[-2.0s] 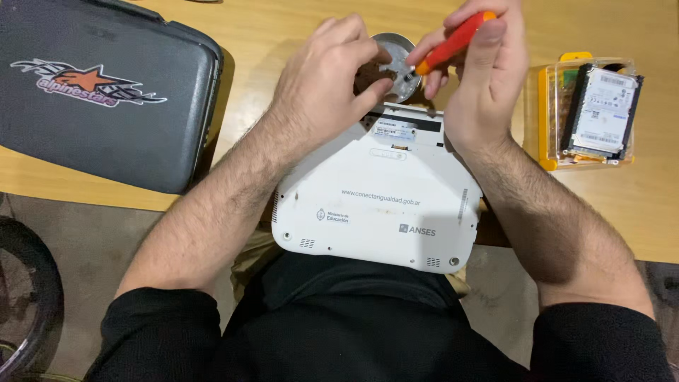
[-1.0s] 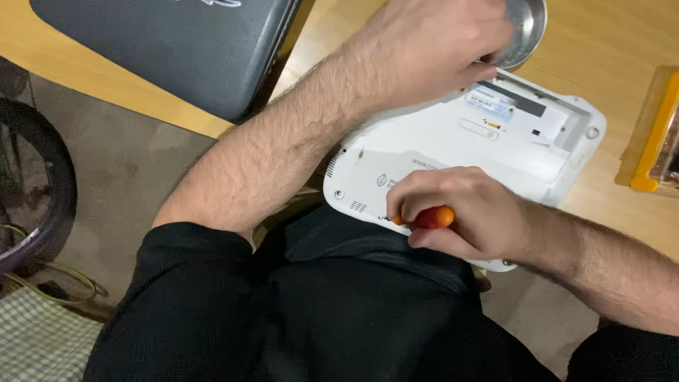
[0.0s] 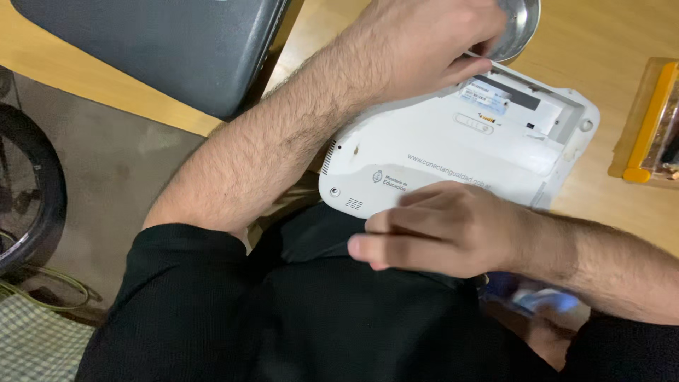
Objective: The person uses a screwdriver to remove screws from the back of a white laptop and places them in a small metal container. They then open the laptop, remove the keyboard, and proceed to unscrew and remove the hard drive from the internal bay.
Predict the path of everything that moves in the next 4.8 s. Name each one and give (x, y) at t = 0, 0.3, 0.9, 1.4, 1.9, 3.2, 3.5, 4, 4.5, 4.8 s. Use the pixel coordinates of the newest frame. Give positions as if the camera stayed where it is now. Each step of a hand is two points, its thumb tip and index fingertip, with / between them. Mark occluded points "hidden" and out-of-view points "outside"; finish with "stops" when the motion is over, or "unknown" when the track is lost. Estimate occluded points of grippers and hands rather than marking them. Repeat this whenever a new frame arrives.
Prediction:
red and orange screwdriver: (401, 247) (396, 260) (391, 254) (397, 254) (379, 254) (386, 249) (386, 252) (385, 254) (387, 249) (388, 255)
right hand: (370, 245)/(356, 242) (391, 304)/(394, 254) (392, 268)/(355, 254) (387, 296)/(378, 257) (382, 257)/(355, 260) (377, 271)/(362, 252) (373, 284)/(365, 252) (383, 267)/(351, 246) (372, 284)/(375, 252) (376, 295)/(379, 249)

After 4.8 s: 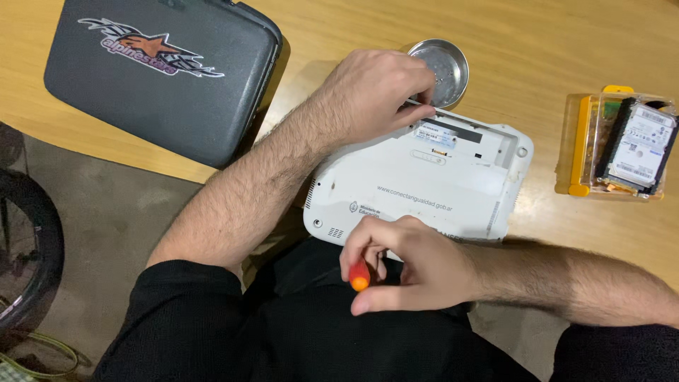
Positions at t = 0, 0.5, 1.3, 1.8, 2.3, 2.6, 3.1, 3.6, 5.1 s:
red and orange screwdriver: (360, 274) (363, 253) (376, 239) (494, 60) (485, 63) (482, 73) (496, 250) (498, 284) (475, 299)
left hand: (432, 113)/(417, 102) (431, 114)/(417, 105) (437, 107)/(414, 103) (422, 77)/(430, 62) (431, 83)/(422, 74) (417, 77)/(424, 69) (435, 112)/(411, 97) (429, 109)/(410, 96) (431, 106)/(408, 96)
right hand: (352, 310)/(352, 269) (367, 262)/(345, 256) (388, 236)/(357, 241) (551, 43)/(513, 34) (535, 55)/(497, 45) (538, 68)/(501, 54) (512, 257)/(467, 237) (525, 302)/(494, 280) (473, 304)/(465, 294)

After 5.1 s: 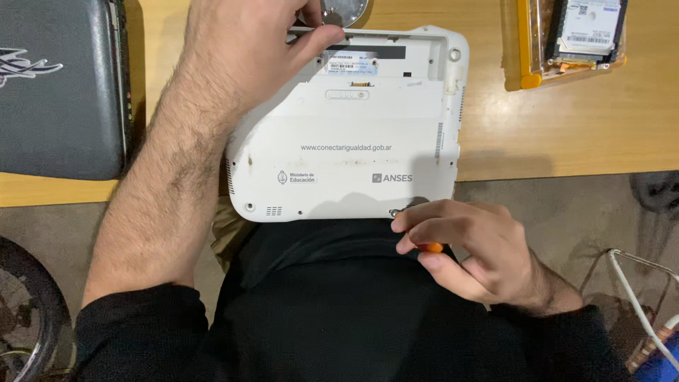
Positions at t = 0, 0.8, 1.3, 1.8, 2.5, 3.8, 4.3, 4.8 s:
red and orange screwdriver: (425, 243) (411, 253) (414, 245) (415, 239) (422, 240) (420, 234) (441, 230) (465, 160)
right hand: (423, 250)/(414, 241) (406, 280)/(402, 249) (426, 258)/(398, 235) (420, 264)/(423, 232) (423, 268)/(438, 235) (425, 260)/(412, 223) (454, 254)/(439, 222) (526, 157)/(484, 145)

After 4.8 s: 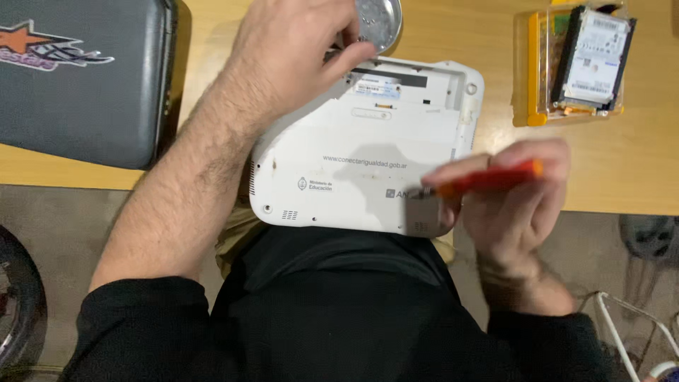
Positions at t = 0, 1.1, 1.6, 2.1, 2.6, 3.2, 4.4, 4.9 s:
red and orange screwdriver: (483, 180) outside (442, 44) (440, 52) (418, 54) (457, 51) (515, 183) (499, 186)
left hand: (369, 50)/(340, 43) (345, 17)/(341, 15) (311, 20)/(317, 22) (342, 193)/(328, 121) (293, 141)/(298, 86) (263, 196)/(254, 150) (327, 177)/(262, 83) (326, 191)/(261, 98)
right hand: (541, 182)/(500, 168) outside outside (465, 3)/(420, 58) (433, 39)/(410, 66) (472, 24)/(449, 60) (522, 155)/(498, 172) (454, 175)/(485, 173)

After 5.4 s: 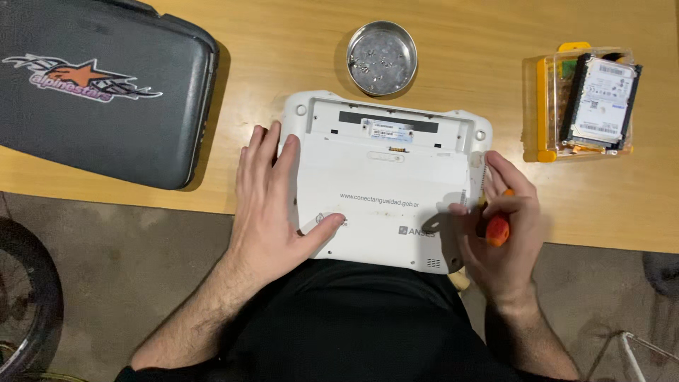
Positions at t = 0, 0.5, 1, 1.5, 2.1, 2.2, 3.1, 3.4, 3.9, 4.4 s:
red and orange screwdriver: (499, 221) (433, 109) (445, 106) (573, 268) (583, 254) (581, 265) (425, 114) (387, 115) (380, 126) (380, 134)
small round metal container: (382, 58) (382, 58) (406, 56) (541, 202) (558, 191) stops
left hand: (340, 216)/(292, 139) (346, 291)/(356, 180) (339, 268)/(351, 180) (345, 265)/(351, 182) (358, 250)/(355, 178) (365, 246)/(351, 169) (343, 237)/(327, 158) (343, 237)/(324, 162) (340, 231)/(325, 161) (340, 231)/(325, 161)
right hand: (461, 205)/(491, 209) (418, 107)/(395, 81) (432, 95)/(422, 79) (551, 242)/(540, 230) (539, 240)/(555, 223) (554, 231)/(550, 234) (389, 123)/(403, 110) (353, 121)/(368, 110) (349, 135)/(362, 125) (352, 140)/(365, 133)

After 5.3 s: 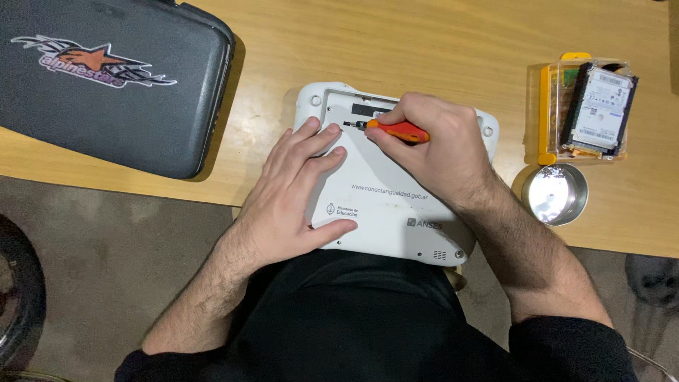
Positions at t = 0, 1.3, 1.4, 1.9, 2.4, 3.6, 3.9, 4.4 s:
red and orange screwdriver: (395, 129) (511, 149) (509, 149) (503, 149) (504, 149) (517, 273) (512, 271) (458, 267)
white laptop: (392, 176) (392, 176) (392, 176) (392, 176) (392, 176) (395, 174) (453, 132) (342, 163)
left hand: (353, 225)/(343, 156) (355, 231)/(346, 152) (356, 234)/(347, 148) (354, 235)/(350, 151) (357, 229)/(348, 152) (401, 264)/(435, 171) (459, 268)/(433, 159) (373, 218)/(346, 147)
right hand: (369, 131)/(385, 128) (476, 150)/(490, 147) (476, 149)/(489, 146) (473, 144)/(479, 143) (478, 144)/(484, 136) (459, 265)/(495, 278) (439, 269)/(501, 223) (395, 261)/(436, 257)

